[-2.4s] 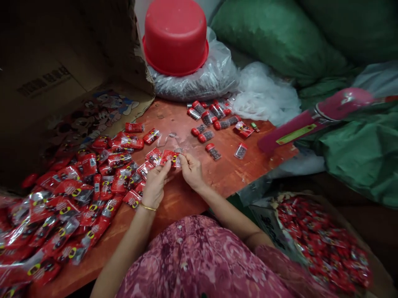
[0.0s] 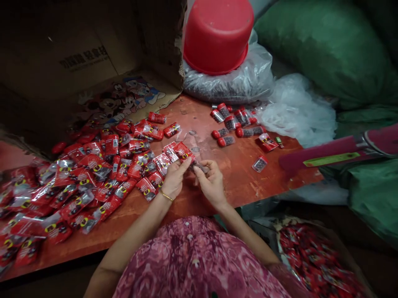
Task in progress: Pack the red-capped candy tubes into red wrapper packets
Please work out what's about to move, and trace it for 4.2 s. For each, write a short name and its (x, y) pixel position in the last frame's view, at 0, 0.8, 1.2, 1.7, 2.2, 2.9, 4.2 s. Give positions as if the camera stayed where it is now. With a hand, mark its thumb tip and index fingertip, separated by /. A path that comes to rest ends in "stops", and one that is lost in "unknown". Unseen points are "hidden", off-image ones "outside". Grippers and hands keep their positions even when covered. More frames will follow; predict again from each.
red wrapper packet: (183, 152) (186, 152) (189, 146) (184, 148) (196, 156) (204, 165) hidden
left hand: (194, 157)/(194, 162) (200, 160)/(200, 159) (197, 156)/(199, 164) (192, 159)/(193, 166) (201, 164)/(200, 165) (201, 168)/(202, 162) unknown
right hand: (195, 167)/(200, 165) (196, 169)/(202, 169) (197, 165)/(198, 164) (194, 166)/(196, 163) (203, 162)/(202, 156) (204, 168)/(201, 165) (241, 155)/(241, 152)

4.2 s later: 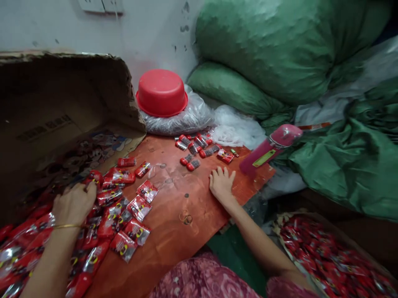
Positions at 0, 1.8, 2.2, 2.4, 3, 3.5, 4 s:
red-capped candy tube: hidden (209, 141) (199, 146) (192, 151) stops
right hand: (210, 175)/(210, 173) (186, 144)/(188, 144) (198, 149)/(203, 148) (193, 156)/(196, 153) (208, 165)/(207, 163) (221, 182)/(221, 176) (203, 187)/(200, 184)

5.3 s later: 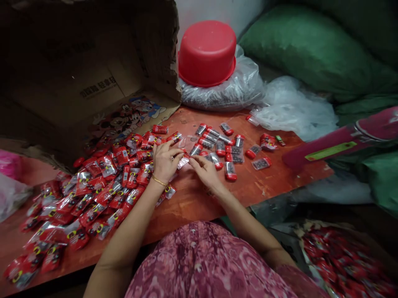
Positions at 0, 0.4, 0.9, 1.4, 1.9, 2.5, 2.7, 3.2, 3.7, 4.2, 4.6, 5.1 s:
red wrapper packet: (182, 158) (186, 162) (191, 170) (193, 171) (193, 174) (189, 170) (188, 167) (177, 168) (172, 163) (170, 163) (154, 165) hidden
red-capped candy tube: (230, 171) (230, 171) (230, 171) (225, 175) (214, 194) (207, 186) (202, 180) (195, 176) (188, 169) (189, 168) (170, 166) hidden
left hand: (182, 153)/(182, 152) (190, 166)/(188, 172) (193, 170)/(186, 176) (192, 170)/(187, 175) (194, 171)/(190, 177) (197, 175)/(192, 177) (198, 175)/(192, 170) (192, 171)/(193, 176) (184, 168)/(186, 174) (181, 167)/(187, 175) (164, 165)/(170, 173) (129, 154)/(138, 155)
right hand: (190, 160)/(188, 160) (193, 164)/(193, 173) (229, 168)/(219, 165) (229, 178)/(223, 168) (217, 189)/(209, 189) (208, 182)/(200, 182) (204, 179)/(199, 180) (194, 178)/(191, 178) (186, 174)/(184, 174) (184, 176)/(186, 173) (167, 174)/(174, 171) (204, 164)/(207, 157)

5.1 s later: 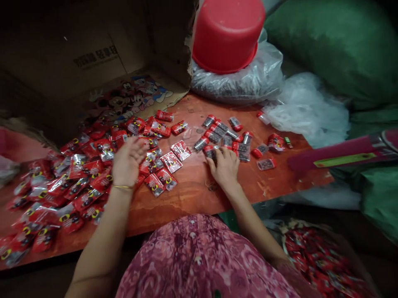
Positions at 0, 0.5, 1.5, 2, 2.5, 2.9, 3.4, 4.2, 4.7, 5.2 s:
red wrapper packet: (171, 161) (172, 160) (181, 164) (180, 161) (190, 166) (187, 166) (193, 168) (187, 170) (188, 170) (186, 167)
red-capped candy tube: (210, 153) (207, 163) (211, 161) (206, 164) (204, 179) (209, 181) (204, 184) (202, 194) (204, 185) (197, 180)
left hand: (130, 139)/(139, 141) (176, 161)/(175, 160) (189, 167)/(183, 172) (185, 160)/(180, 167) (193, 166)/(188, 173) (188, 165)/(184, 173) (193, 169)/(189, 176) (188, 166)/(183, 179) (188, 168)/(186, 177) (196, 172)/(194, 175)
right hand: (209, 158)/(213, 151) (207, 166)/(209, 158) (191, 166)/(187, 175) (208, 167)/(210, 156) (210, 179)/(204, 182) (216, 179)/(208, 182) (211, 180)/(203, 186) (207, 187)/(203, 195) (209, 181)/(202, 185) (204, 178)/(196, 180)

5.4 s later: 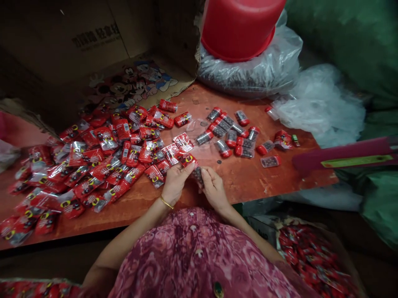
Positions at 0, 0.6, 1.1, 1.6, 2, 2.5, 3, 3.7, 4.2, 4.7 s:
red wrapper packet: (188, 161) (183, 159) (183, 156) (185, 154) (178, 152) (182, 148) (189, 146) (195, 154) (192, 152) (193, 148)
red-capped candy tube: (197, 171) (192, 174) (193, 167) (193, 169) (195, 172) (193, 167) (193, 171) (199, 166) (200, 166) (202, 164)
left hand: (197, 164)/(195, 165) (193, 161)/(197, 160) (185, 156)/(190, 164) (185, 152)/(184, 167) (177, 145)/(182, 152) (178, 145)/(185, 148) (187, 141)/(192, 153) (196, 150)/(197, 156) (191, 147)/(187, 162) (191, 144)/(191, 155)
right hand: (202, 171)/(195, 175) (196, 170)/(191, 178) (196, 171)/(191, 168) (196, 172)/(192, 170) (197, 172)/(192, 172) (198, 169)/(192, 166) (196, 172)/(190, 168) (195, 172)/(193, 164) (197, 170)/(196, 163) (197, 169)/(199, 163)

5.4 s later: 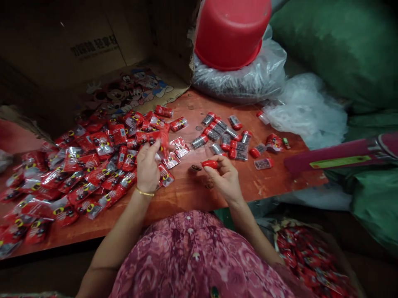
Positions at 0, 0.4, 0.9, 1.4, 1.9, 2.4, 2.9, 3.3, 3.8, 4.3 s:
red wrapper packet: (163, 142) (196, 186) (197, 177) (198, 177) (199, 177) (198, 176) (196, 175) (192, 183) (190, 169) (187, 165)
red-capped candy tube: (196, 167) (196, 167) (198, 169) (197, 169) (198, 170) (199, 170) (199, 169) (202, 173) (204, 178) (206, 182)
red tube cap: (210, 164) (209, 165) (199, 166) (198, 167) (199, 168) (199, 168) (200, 168) (204, 174) (208, 180) (212, 187)
left hand: (164, 141)/(168, 149) (190, 186)/(195, 186) (192, 177)/(196, 178) (192, 175)/(199, 176) (193, 175)/(200, 175) (194, 176)/(203, 172) (193, 177)/(198, 178) (191, 184)/(192, 181) (198, 170)/(196, 166) (193, 164)/(189, 167)
right hand: (205, 166)/(208, 163) (208, 167)/(207, 162) (198, 170)/(197, 165) (201, 170)/(197, 167) (200, 171)/(196, 166) (183, 154)/(184, 140) (217, 159)/(207, 148) (198, 179)/(193, 178) (203, 167)/(198, 165) (206, 186)/(210, 180)

